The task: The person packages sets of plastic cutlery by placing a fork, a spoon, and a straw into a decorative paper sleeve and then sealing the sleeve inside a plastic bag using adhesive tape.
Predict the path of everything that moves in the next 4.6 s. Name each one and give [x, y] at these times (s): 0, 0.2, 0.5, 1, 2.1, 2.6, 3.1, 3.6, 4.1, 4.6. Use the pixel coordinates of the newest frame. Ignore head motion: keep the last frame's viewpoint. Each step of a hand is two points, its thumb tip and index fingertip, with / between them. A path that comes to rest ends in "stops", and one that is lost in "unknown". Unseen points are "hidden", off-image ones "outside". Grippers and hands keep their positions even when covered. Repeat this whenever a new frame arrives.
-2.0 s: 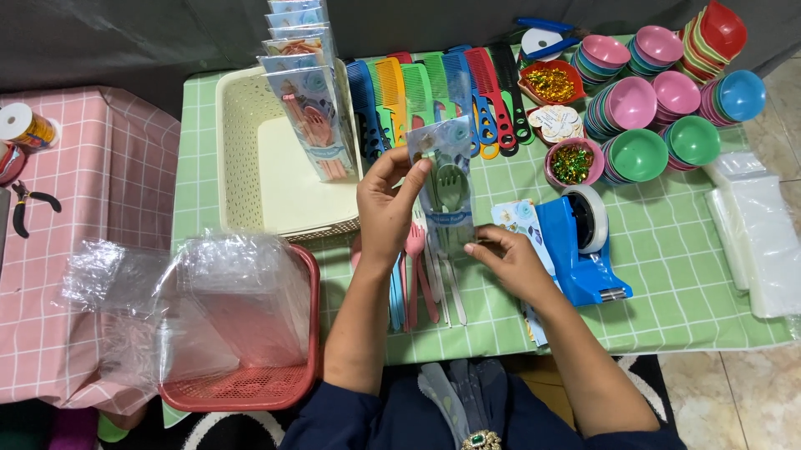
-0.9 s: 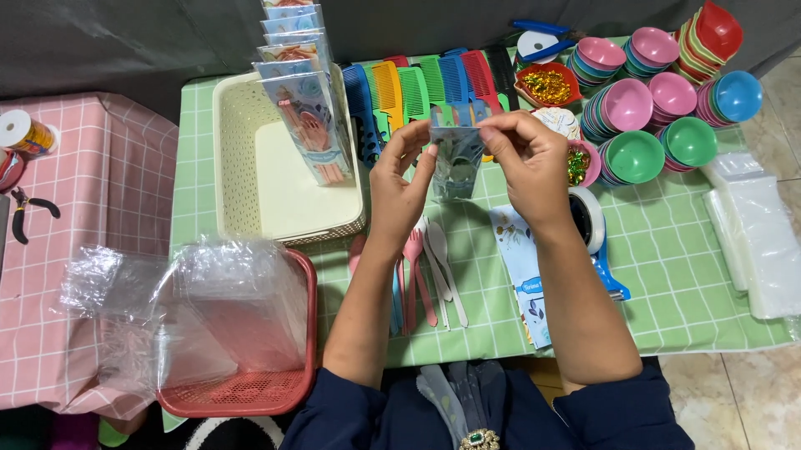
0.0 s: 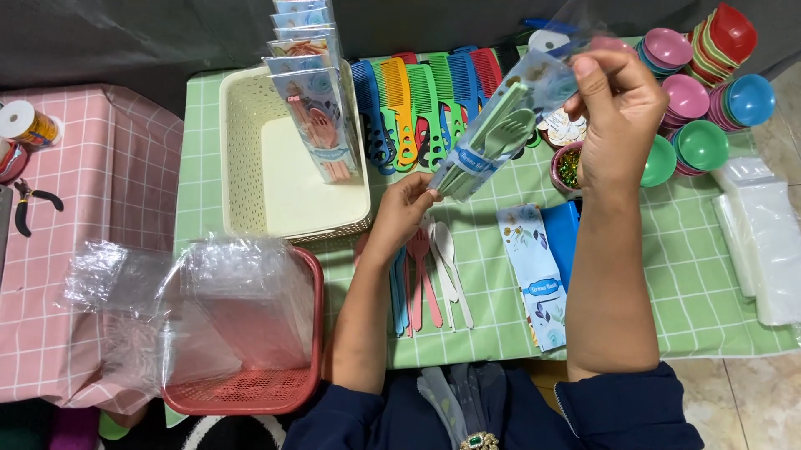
bagged green cutlery set: [501, 125] [482, 132] [459, 149] [457, 162] [465, 176] [469, 230] [468, 204] [446, 181] stops
left hand: [434, 195]/[440, 186] [434, 182]/[430, 158] [449, 156]/[424, 117] [436, 138]/[427, 121] [440, 170]/[438, 167] [438, 226]/[466, 240] [467, 261]/[467, 220] [454, 241]/[455, 201] stops
right hand: [578, 64]/[579, 61] [529, 90]/[530, 89] [493, 118]/[494, 113] [490, 132]/[499, 116] [501, 163]/[505, 172] [504, 252]/[507, 263] [519, 274]/[521, 279] [623, 280]/[621, 277] [626, 297]/[623, 297] [640, 315]/[635, 313]

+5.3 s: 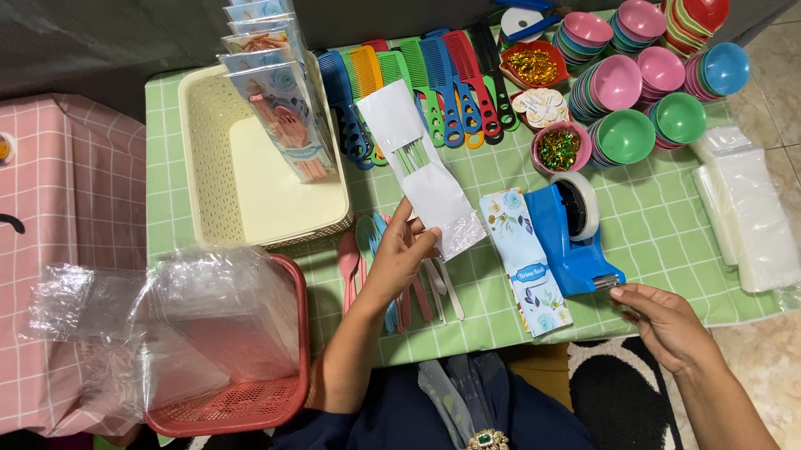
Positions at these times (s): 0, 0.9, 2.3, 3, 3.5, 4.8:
bagged green cutlery set: [419, 170] [411, 165] [410, 166] [498, 208] [503, 163] [486, 165]
left hand: [435, 235]/[429, 190] [434, 229]/[415, 184] [430, 232]/[416, 187] [436, 229]/[425, 187] [412, 220]/[417, 207] [399, 209]/[412, 203]
right hand: [619, 295]/[612, 296] [501, 259]/[499, 254] [445, 212]/[473, 184] [540, 218]/[545, 216] [596, 121]/[585, 116] [577, 129]/[565, 130]

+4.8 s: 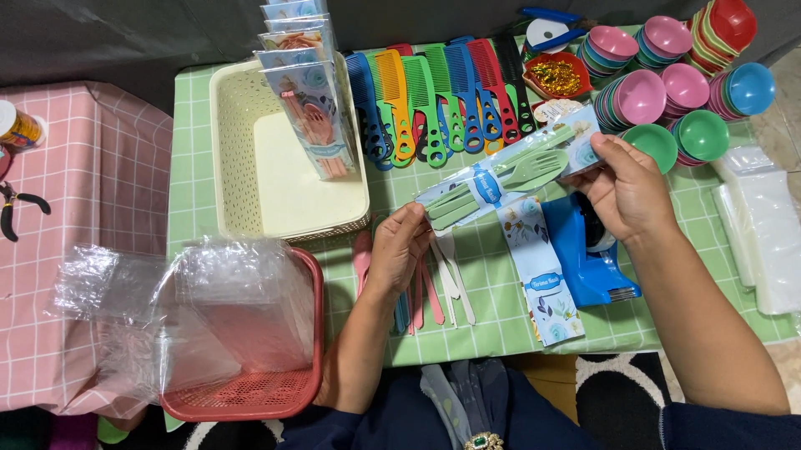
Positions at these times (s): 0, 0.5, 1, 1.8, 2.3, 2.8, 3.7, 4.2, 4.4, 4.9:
bagged green cutlery set: [509, 171] [515, 191] [506, 193] [520, 130] [331, 98] [309, 125] [311, 134] stops
floral paper sleeve: [539, 271] [539, 271] [539, 271] [539, 271] [539, 271] [539, 271] [539, 271] [539, 271] [539, 271] [518, 252]
left hand: [419, 210]/[433, 205] [416, 207]/[434, 204] [406, 207]/[424, 201] [383, 240]/[349, 205] [372, 248]/[338, 214] [370, 252]/[343, 215] [368, 253]/[345, 215] [369, 245]/[347, 211] [368, 246]/[348, 212] [380, 249]/[355, 215]
right hand: [601, 140]/[589, 140] [595, 140]/[577, 139] [590, 149]/[574, 148] [604, 104]/[593, 107] [380, 59]/[367, 61] [312, 99]/[314, 110] [395, 149]/[405, 135] [520, 270]/[543, 266] [520, 273]/[542, 269] [532, 262]/[547, 271]

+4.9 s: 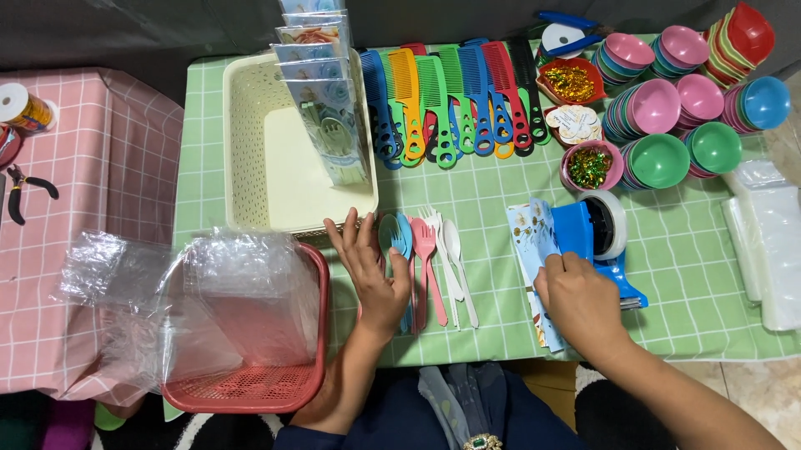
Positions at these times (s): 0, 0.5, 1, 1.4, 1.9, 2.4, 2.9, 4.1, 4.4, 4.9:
floral paper sleeve: [541, 256] [471, 232] [468, 243] [474, 265] [472, 262] [475, 272] [465, 260] [472, 224] [465, 221] [465, 222]
left hand: [394, 248]/[372, 213] [458, 244]/[454, 208] [450, 231]/[459, 233] [447, 228]/[453, 257] [447, 227]/[447, 258] [452, 239]/[455, 263] [447, 226]/[453, 226] [451, 229]/[447, 229] [442, 222]/[440, 231] [440, 222]/[436, 229]
right hand: [545, 267]/[560, 277] [477, 255]/[486, 260] [484, 216]/[490, 201] [476, 216]/[481, 221] [476, 217]/[477, 217] [479, 215]/[485, 215] [474, 220]/[482, 237] [484, 208]/[484, 213] [474, 221]/[476, 234] [475, 221]/[477, 233]

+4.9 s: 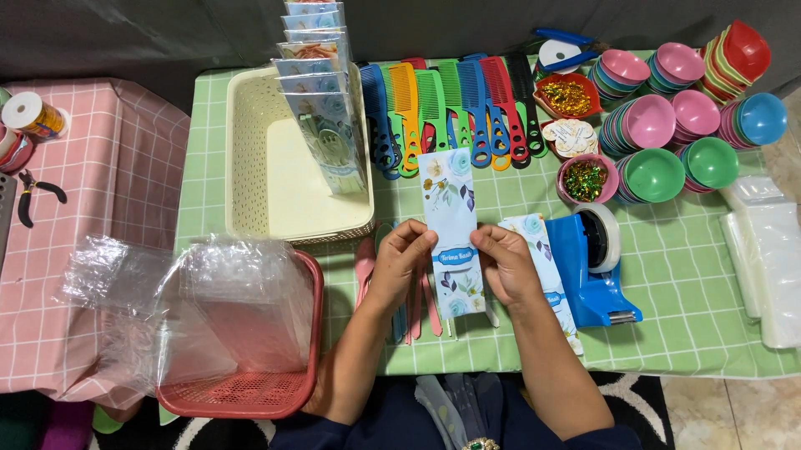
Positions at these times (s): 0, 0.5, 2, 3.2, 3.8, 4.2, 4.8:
floral paper sleeve: [452, 233] [457, 219] [437, 221] [467, 218] [465, 221] [464, 220] [490, 205]
clear plastic bag: hidden hidden hidden hidden hidden [188, 315] [344, 405]
left hand: [437, 232]/[433, 239] [447, 239]/[442, 234] [425, 230]/[424, 232] [421, 347]/[417, 324] [228, 297]/[185, 276] [184, 302]/[175, 297] outside/[258, 441]
right hand: [471, 233]/[473, 244] [471, 225]/[471, 234] [458, 245]/[462, 249] [483, 226]/[484, 228] [481, 229]/[483, 230] [480, 229]/[482, 230] [507, 216]/[506, 217]

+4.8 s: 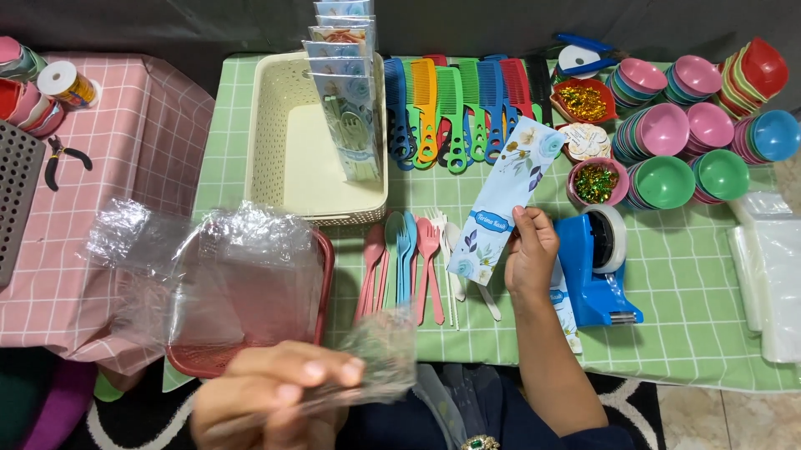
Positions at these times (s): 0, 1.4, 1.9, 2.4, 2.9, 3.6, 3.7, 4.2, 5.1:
floral paper sleeve: [504, 201] [535, 106] [488, 126] [521, 109] [524, 103] [479, 134] [478, 141] [470, 153] [454, 210]
clear plastic bag: [365, 365] [458, 282] [467, 282] [453, 275] [456, 281] [459, 289] [457, 293] [433, 302] [430, 304]
left hand: [294, 412]/[285, 390] [456, 243]/[458, 246] [465, 240]/[465, 242] [446, 226]/[450, 227] [456, 232]/[458, 235] [450, 226]/[453, 226] [444, 220]/[460, 218] [417, 193]/[473, 215] [417, 199]/[473, 231]
right hand: [521, 213]/[520, 214] [552, 120]/[551, 134] [508, 130]/[507, 147] [530, 130]/[531, 139] [540, 109]/[541, 118] [492, 145]/[496, 152] [490, 149]/[495, 155] [478, 164]/[487, 157] [487, 153]/[493, 122]

